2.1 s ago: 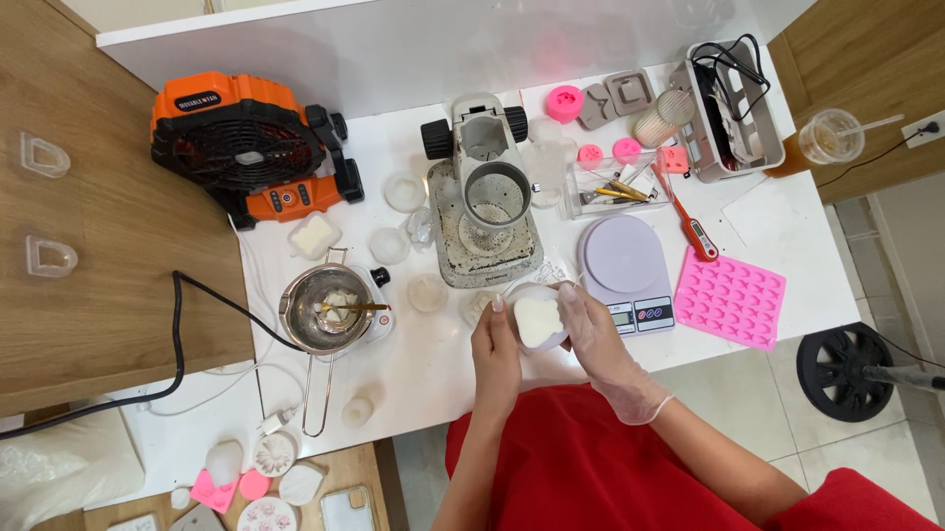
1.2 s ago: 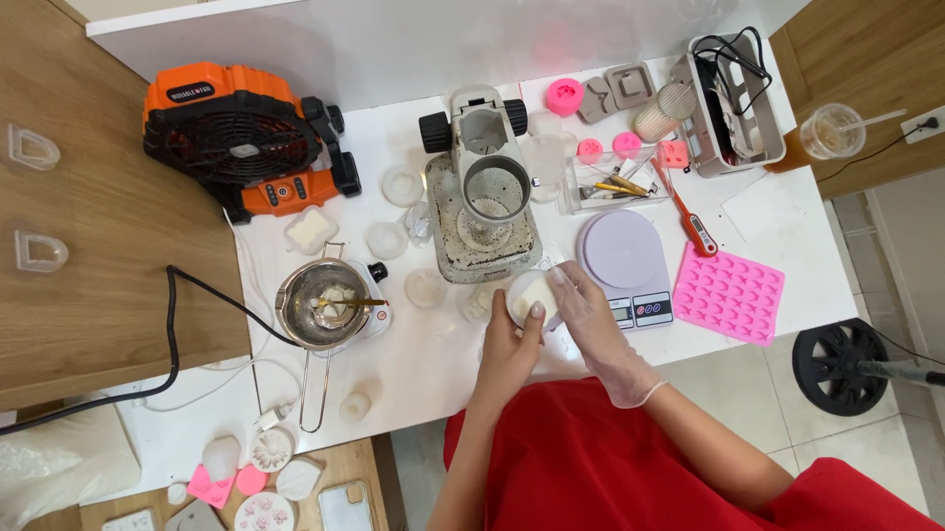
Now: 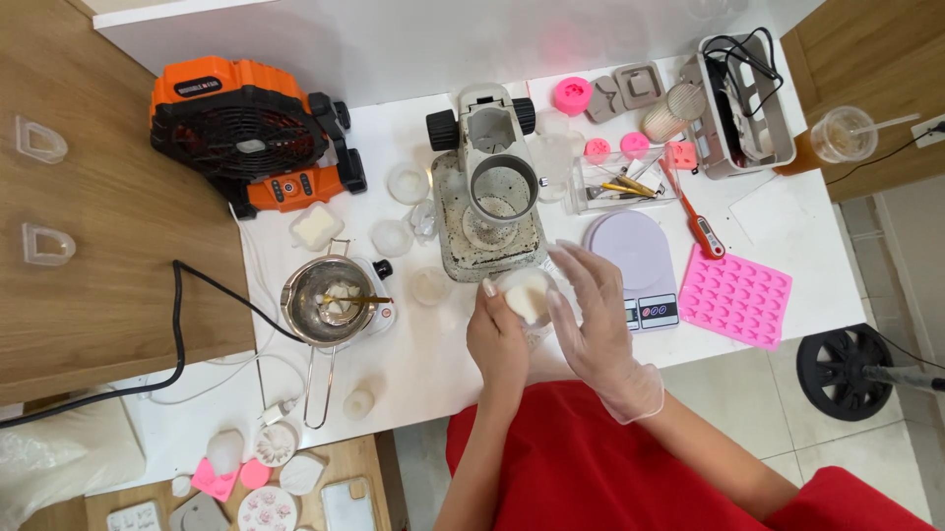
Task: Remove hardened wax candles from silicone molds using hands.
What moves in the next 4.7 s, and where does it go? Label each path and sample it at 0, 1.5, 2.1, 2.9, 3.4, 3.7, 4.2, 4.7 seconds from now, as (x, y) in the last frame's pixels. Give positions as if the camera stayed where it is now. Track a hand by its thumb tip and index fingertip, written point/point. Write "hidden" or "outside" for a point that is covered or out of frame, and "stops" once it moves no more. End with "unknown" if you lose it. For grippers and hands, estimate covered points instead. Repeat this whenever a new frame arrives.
translucent round silicone mold: (526, 298) (515, 292) (503, 293) (495, 300) (493, 309) (507, 319) (525, 329) (517, 345)
white molded wax candle with wick: (524, 301) (534, 293) (533, 288) (533, 287) (528, 300) (534, 307) (546, 303) (539, 319)
left hand: (493, 286)/(511, 285) (503, 282)/(515, 300) (518, 288)/(505, 303) (500, 292)/(501, 313) (511, 296)/(492, 300) (536, 304)/(499, 279) (553, 327)/(528, 308) (539, 340)/(521, 323)
right hand: (552, 289)/(551, 245) (537, 296)/(532, 274) (521, 305)/(530, 273) (522, 299)/(532, 271) (522, 313)/(525, 287) (532, 316)/(533, 295) (550, 312)/(552, 293) (544, 316)/(544, 297)

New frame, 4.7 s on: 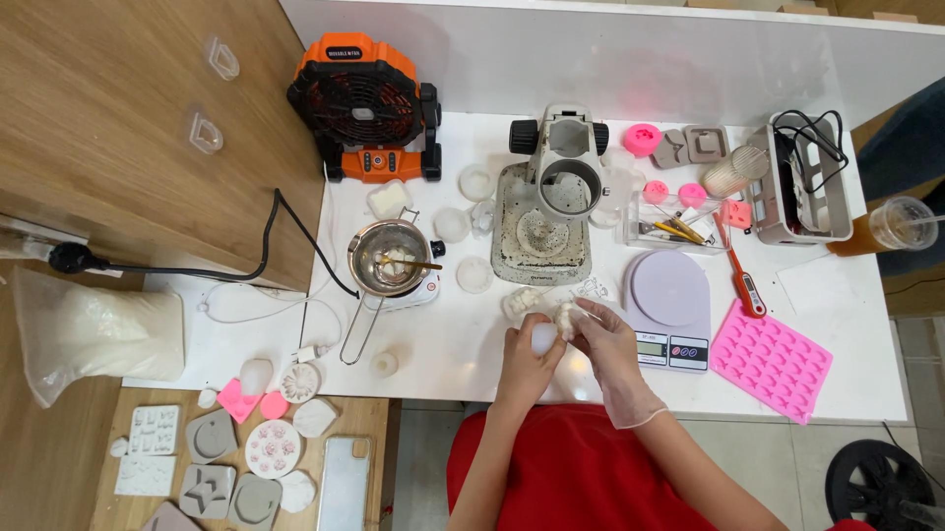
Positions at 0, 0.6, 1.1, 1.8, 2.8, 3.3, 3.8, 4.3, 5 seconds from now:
translucent round silicone mold: (543, 338) (518, 351) (504, 359) (520, 362) (545, 340) (547, 332) stops
white molded wax candle with wick: (569, 320) (547, 324) (587, 296) (632, 286) (607, 290) (568, 290) (555, 298) (531, 308) (543, 331)
left hand: (565, 340)/(550, 323) (539, 352)/(526, 338) (521, 357)/(514, 349) (511, 350)/(507, 358) (532, 342)/(525, 334) (549, 288)/(551, 272) (545, 277)/(541, 272) (527, 287)/(528, 282) (542, 312)/(537, 309)
right hand: (574, 316)/(577, 302) (554, 319)/(558, 306) (594, 287)/(598, 280) (644, 277)/(650, 271) (626, 285)/(619, 275) (581, 298)/(577, 275) (578, 293)/(569, 284) (544, 315)/(541, 300) (514, 345)/(542, 313)

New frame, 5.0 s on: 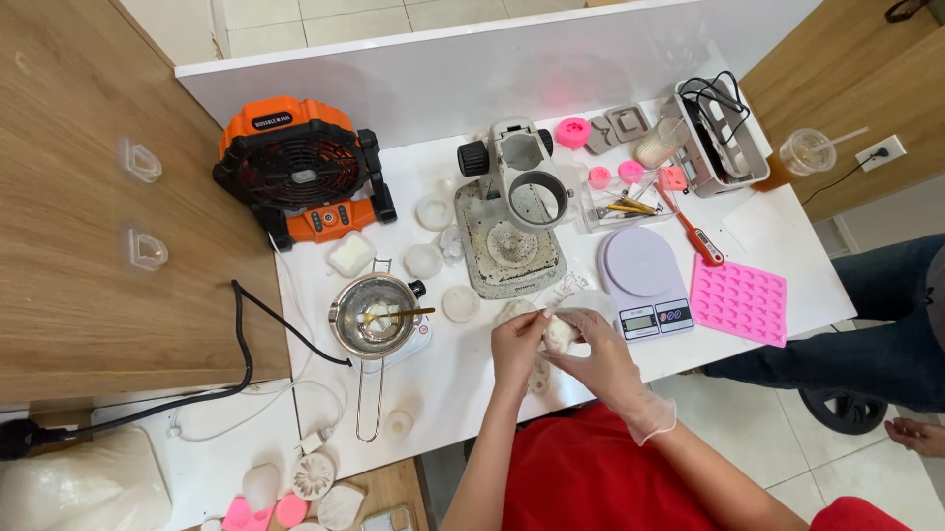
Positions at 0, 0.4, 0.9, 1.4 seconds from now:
white molded wax candle with wick: (560, 333) (591, 305) (585, 305) (559, 323)
left hand: (551, 315)/(543, 313) (553, 367)/(518, 344) (563, 354)/(532, 329) (565, 361)/(533, 340)
right hand: (540, 356)/(555, 317) (585, 329)/(595, 294) (584, 329)/(577, 292) (558, 344)/(559, 312)

